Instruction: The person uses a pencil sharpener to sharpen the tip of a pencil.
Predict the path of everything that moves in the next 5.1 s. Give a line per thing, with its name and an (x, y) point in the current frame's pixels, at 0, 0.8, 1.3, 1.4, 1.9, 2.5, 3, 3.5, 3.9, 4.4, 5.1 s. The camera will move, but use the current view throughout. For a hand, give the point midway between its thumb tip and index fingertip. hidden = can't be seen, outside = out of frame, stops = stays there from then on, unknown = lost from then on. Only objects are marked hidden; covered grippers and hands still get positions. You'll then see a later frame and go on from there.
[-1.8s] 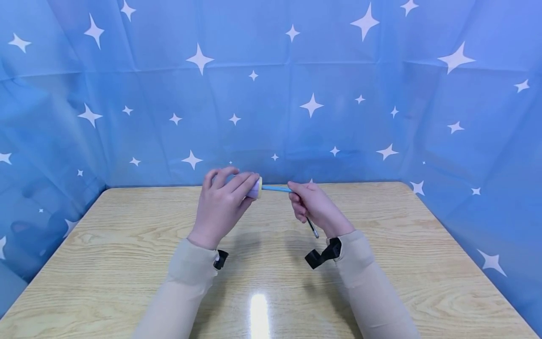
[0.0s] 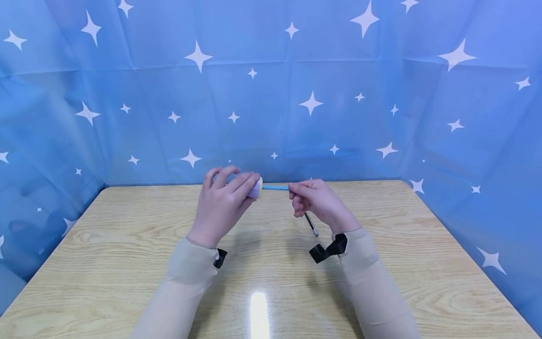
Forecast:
purple pencil sharpener with yellow top: (252, 188) (246, 185) (247, 185) (247, 185) (250, 186) (250, 187) (251, 188) (249, 187) (251, 188) (247, 185) (241, 181)
blue pencil with yellow end: (282, 188) (275, 182) (276, 183) (276, 183) (279, 185) (280, 186) (280, 187) (278, 185) (280, 185) (287, 178) (284, 180)
right hand: (295, 193) (293, 183) (298, 190) (298, 190) (299, 190) (291, 186) (295, 190) (289, 184) (293, 187) (305, 179) (302, 181)

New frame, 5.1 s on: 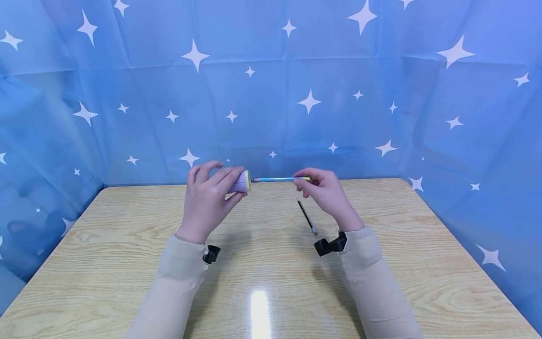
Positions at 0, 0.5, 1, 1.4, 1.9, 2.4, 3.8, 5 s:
blue pencil with yellow end: (282, 179) (281, 179) (278, 182) (278, 186) (282, 188) (289, 183) (292, 189) (295, 197)
right hand: (300, 180) (300, 180) (294, 183) (289, 188) (293, 189) (300, 185) (303, 189) (304, 197)

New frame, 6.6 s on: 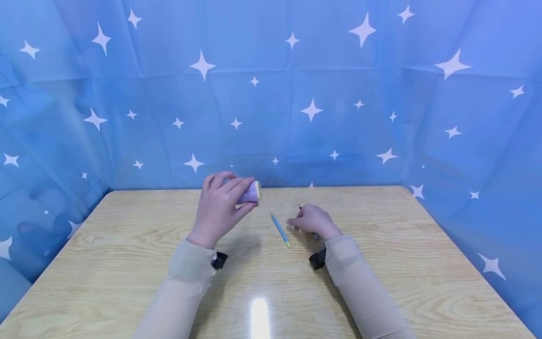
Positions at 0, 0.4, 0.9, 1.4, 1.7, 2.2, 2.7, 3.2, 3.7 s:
purple pencil sharpener with yellow top: (249, 192) (250, 192) (249, 192) (248, 193) (243, 192) (232, 192) (228, 198) (229, 207) (229, 213)
blue pencil with yellow end: (280, 230) (277, 231) (293, 224) stops
right hand: (300, 229) (288, 238) (302, 229) (306, 222) (306, 205) (309, 195) stops

